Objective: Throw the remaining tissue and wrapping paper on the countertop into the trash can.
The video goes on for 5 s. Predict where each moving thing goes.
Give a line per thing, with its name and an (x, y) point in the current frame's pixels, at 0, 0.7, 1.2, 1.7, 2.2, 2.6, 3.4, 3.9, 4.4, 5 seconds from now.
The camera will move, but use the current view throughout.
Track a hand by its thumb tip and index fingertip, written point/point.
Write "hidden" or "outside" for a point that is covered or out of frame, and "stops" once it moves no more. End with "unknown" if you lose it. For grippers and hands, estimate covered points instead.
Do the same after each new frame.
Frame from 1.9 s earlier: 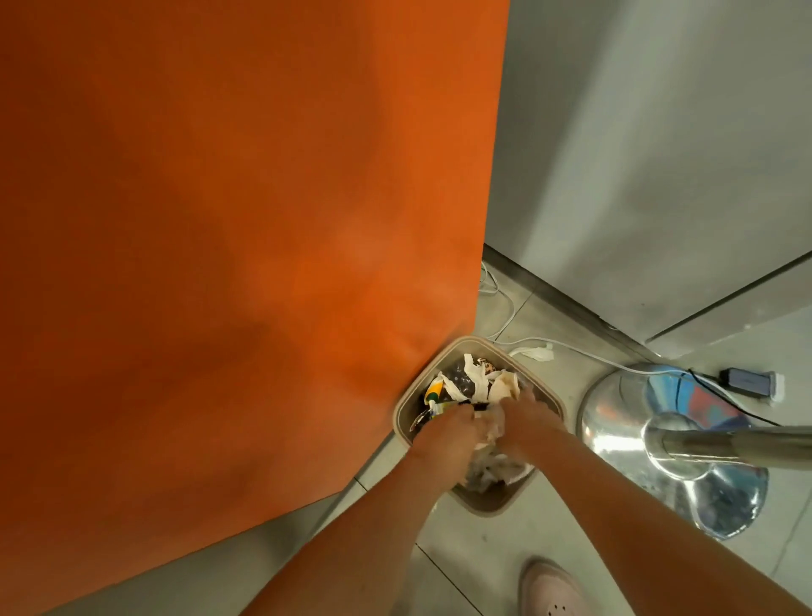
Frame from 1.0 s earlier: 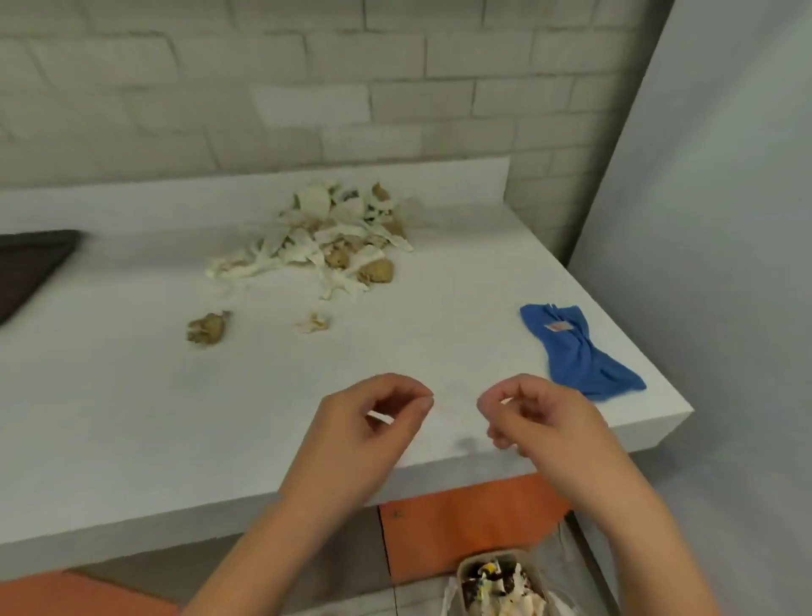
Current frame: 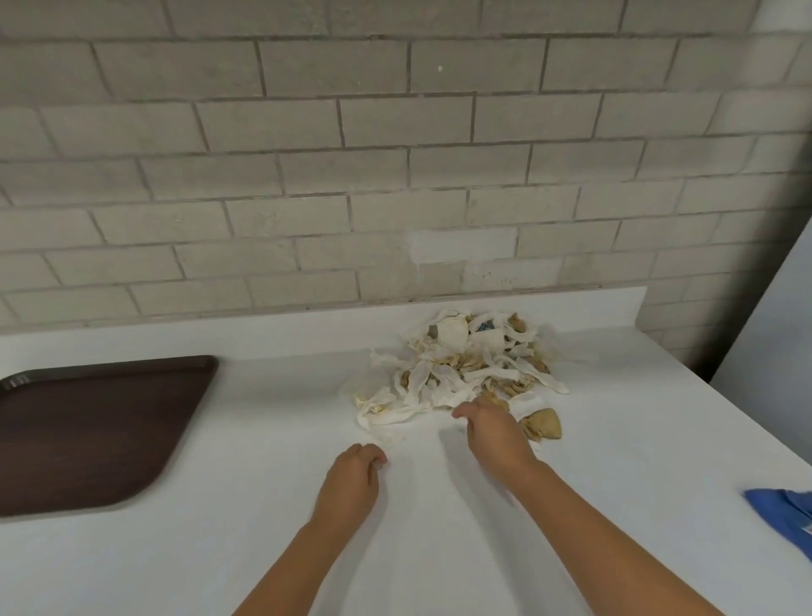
long white tissue bunch: (387, 409) (394, 397) (386, 389) (372, 354) (381, 422) (400, 463) outside outside outside outside
brown paper wad with white tissue: (490, 401) (466, 383) (510, 376) (485, 418) (472, 419) (468, 451) outside outside outside outside
left hand: (364, 461)/(383, 458) (399, 403)/(376, 390) (378, 376)/(384, 373) (359, 330)/(359, 349) (378, 428)/(386, 405) (419, 459)/(390, 461) outside outside outside outside
right hand: (478, 423)/(454, 408) (452, 357)/(464, 364) (493, 370)/(506, 379) (459, 447)/(450, 438) (471, 404)/(465, 375) (456, 457)/(463, 441) outside outside outside outside

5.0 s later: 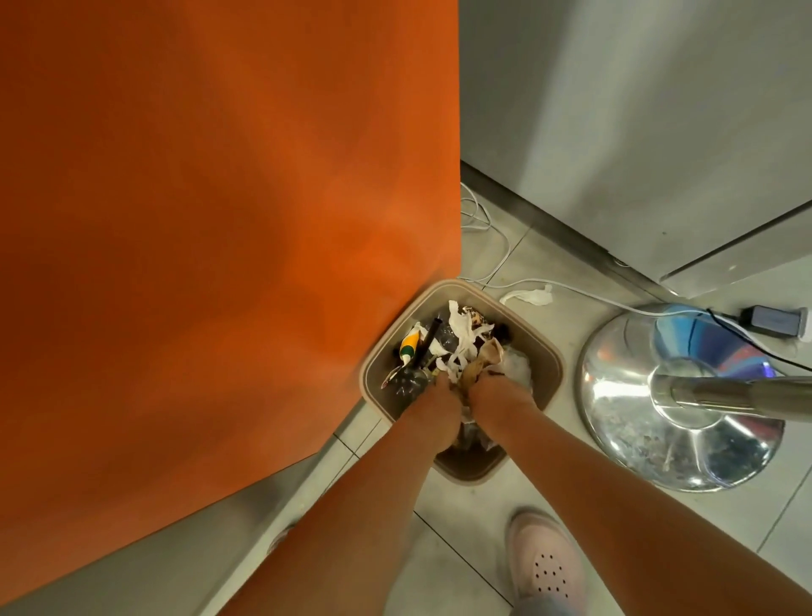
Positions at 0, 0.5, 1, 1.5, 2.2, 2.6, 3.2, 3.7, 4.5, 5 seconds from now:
left hand: (450, 425)/(452, 397) (417, 381)/(433, 362) unknown
right hand: (482, 411)/(476, 387) (451, 370)/(435, 344) unknown

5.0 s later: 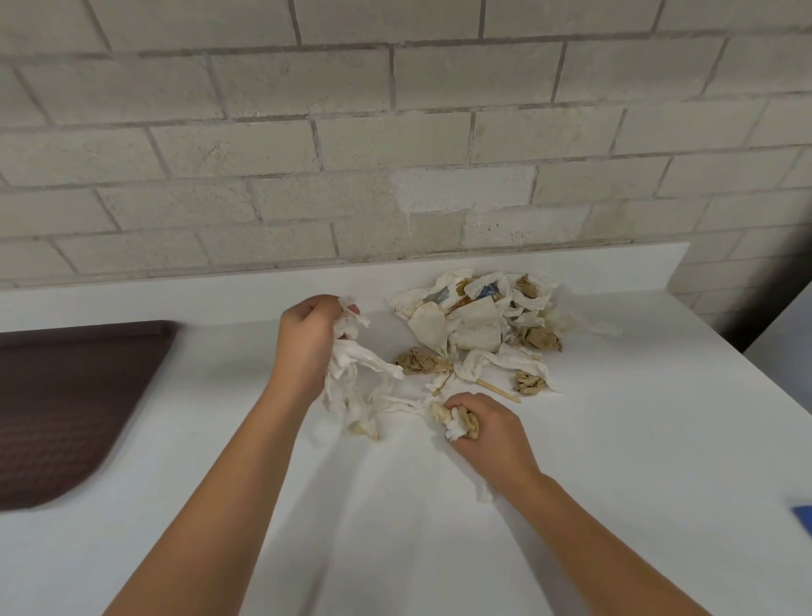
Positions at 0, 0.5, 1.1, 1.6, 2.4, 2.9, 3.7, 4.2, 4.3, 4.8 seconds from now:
shredded white tissue bunch: (353, 368) (482, 466) outside outside outside outside hidden hidden hidden hidden
brown paper ball with stained tissue: (457, 420) (608, 482) outside outside outside hidden hidden hidden hidden hidden
left hand: (339, 313)/(355, 320) (471, 408)/(479, 419) outside outside outside outside (472, 451)/(462, 437) (420, 352)/(410, 348) (432, 337)/(418, 328) (426, 322)/(429, 316)
right hand: (448, 432)/(446, 410) (569, 473)/(567, 476) outside outside outside outside (595, 431)/(584, 427) (502, 327)/(502, 324) (492, 318)/(504, 319) (478, 315)/(498, 326)

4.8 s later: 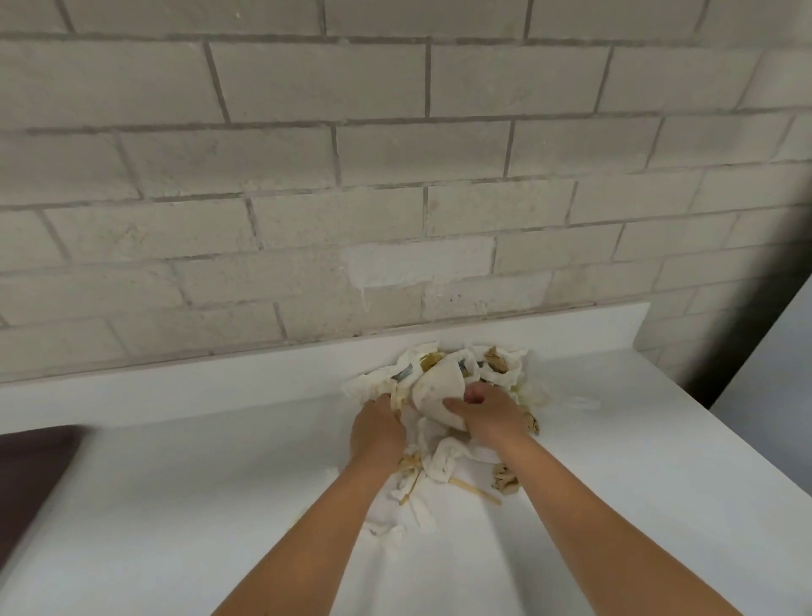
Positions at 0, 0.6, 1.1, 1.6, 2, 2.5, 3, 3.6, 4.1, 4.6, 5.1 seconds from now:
folded sauce-stained white wrapper: (401, 406) (497, 530) outside outside outside outside stops
white paper pouch: (440, 391) (620, 509) outside outside outside stops
small folded white wrapper: (378, 378) (378, 378) (378, 378) (378, 378) (378, 378) (378, 378) (378, 378) (387, 376) (391, 400) (406, 390) outside
colorful printed paper wrapper: (444, 362) (444, 362) (444, 362) (444, 362) (444, 362) (444, 362) (444, 362) (428, 369) (424, 380) (492, 341) outside
left hand: (389, 409)/(392, 398) (493, 539)/(506, 543) outside outside outside outside (521, 510)/(535, 521) (390, 407)/(393, 378) (406, 411)/(381, 401) (438, 399)/(419, 391) outside
right hand: (446, 397)/(469, 412) (682, 517)/(697, 541) outside outside outside outside (612, 493)/(605, 498) (450, 360)/(440, 354) (423, 381)/(434, 378) (503, 331)/(507, 334) outside

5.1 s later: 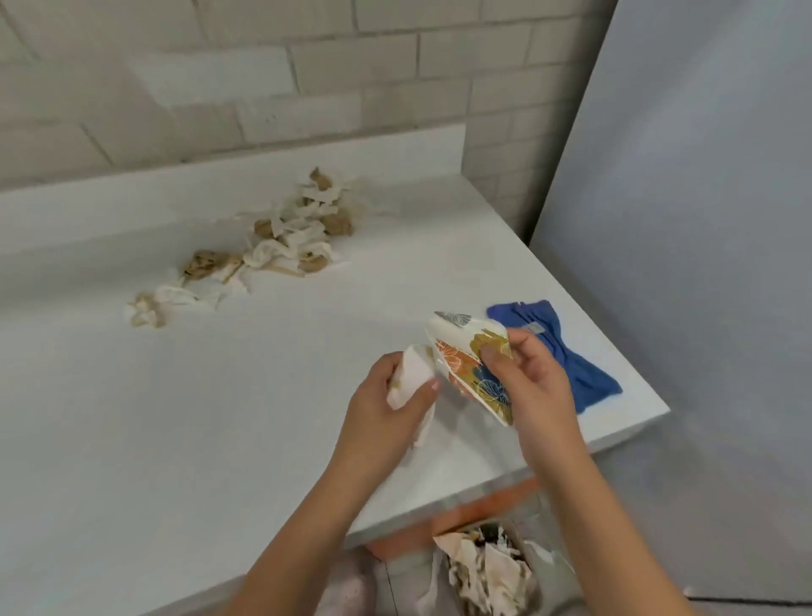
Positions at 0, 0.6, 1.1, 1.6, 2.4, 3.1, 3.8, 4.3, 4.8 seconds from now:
small folded white wrapper: (414, 387) (504, 555) (446, 547) (475, 556) (462, 557) hidden hidden hidden hidden
colorful printed paper wrapper: (475, 363) (554, 549) (499, 586) (502, 582) (494, 588) (507, 599) hidden hidden hidden
tissue and brown paper bunch with wooden stick: (287, 257) (287, 257) (287, 257) (287, 257) (287, 257) (287, 257) (287, 257) (287, 257) (268, 257)
left hand: (436, 372)/(421, 351) (512, 552)/(509, 567) (479, 570)/(476, 557) (489, 602)/(488, 590) (467, 591)/(478, 558) (504, 571)/(497, 545) (387, 416)/(395, 411) (186, 290)/(136, 281) (237, 264)/(217, 246)
right hand: (482, 349)/(483, 339) (559, 545)/(560, 545) (506, 575)/(507, 580) (510, 572)/(513, 577) (506, 587)/(511, 564) (517, 566)/(525, 545) (439, 380)/(439, 383) (268, 241)/(285, 222) (259, 263)/(266, 246)

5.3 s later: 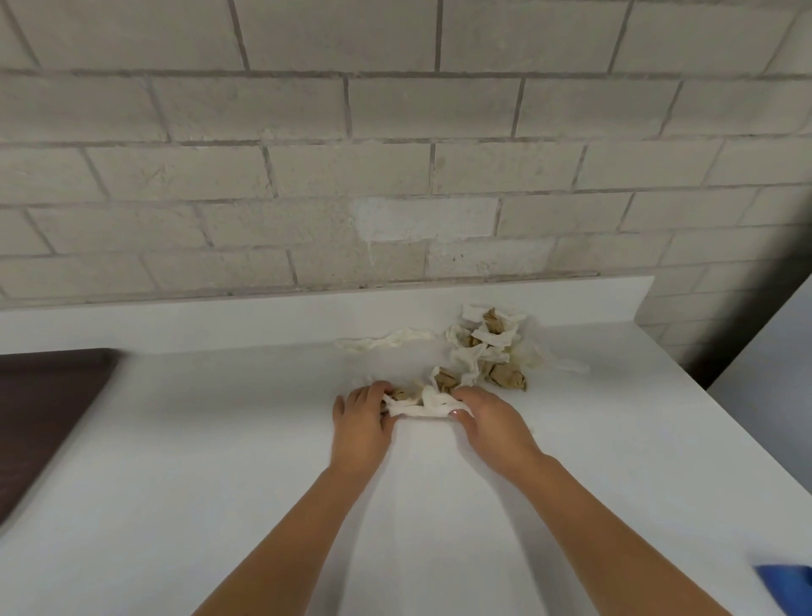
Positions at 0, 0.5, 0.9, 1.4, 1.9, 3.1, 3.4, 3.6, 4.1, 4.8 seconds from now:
crumpled brown paper with tissue scraps: (395, 399) (398, 400) (404, 389) (398, 379) (336, 342) (393, 349) (399, 398) (482, 500) outside outside
tissue and brown paper bunch with wooden stick: (439, 403) (458, 378) (467, 361) (466, 359) (410, 365) (475, 341) (554, 400) (711, 535) outside outside
left hand: (393, 412)/(390, 394) (390, 410)/(393, 387) (433, 410)/(416, 389) (410, 404)/(407, 390) (343, 347)/(338, 347) (395, 352)/(392, 359) (411, 391)/(407, 401) (506, 511)/(497, 513) outside outside
right hand: (452, 404)/(448, 388) (472, 358)/(466, 340) (492, 334)/(474, 318) (493, 330)/(471, 318) (399, 336)/(423, 333) (473, 323)/(472, 331) (555, 377)/(541, 385) (735, 525)/(684, 502) outside outside

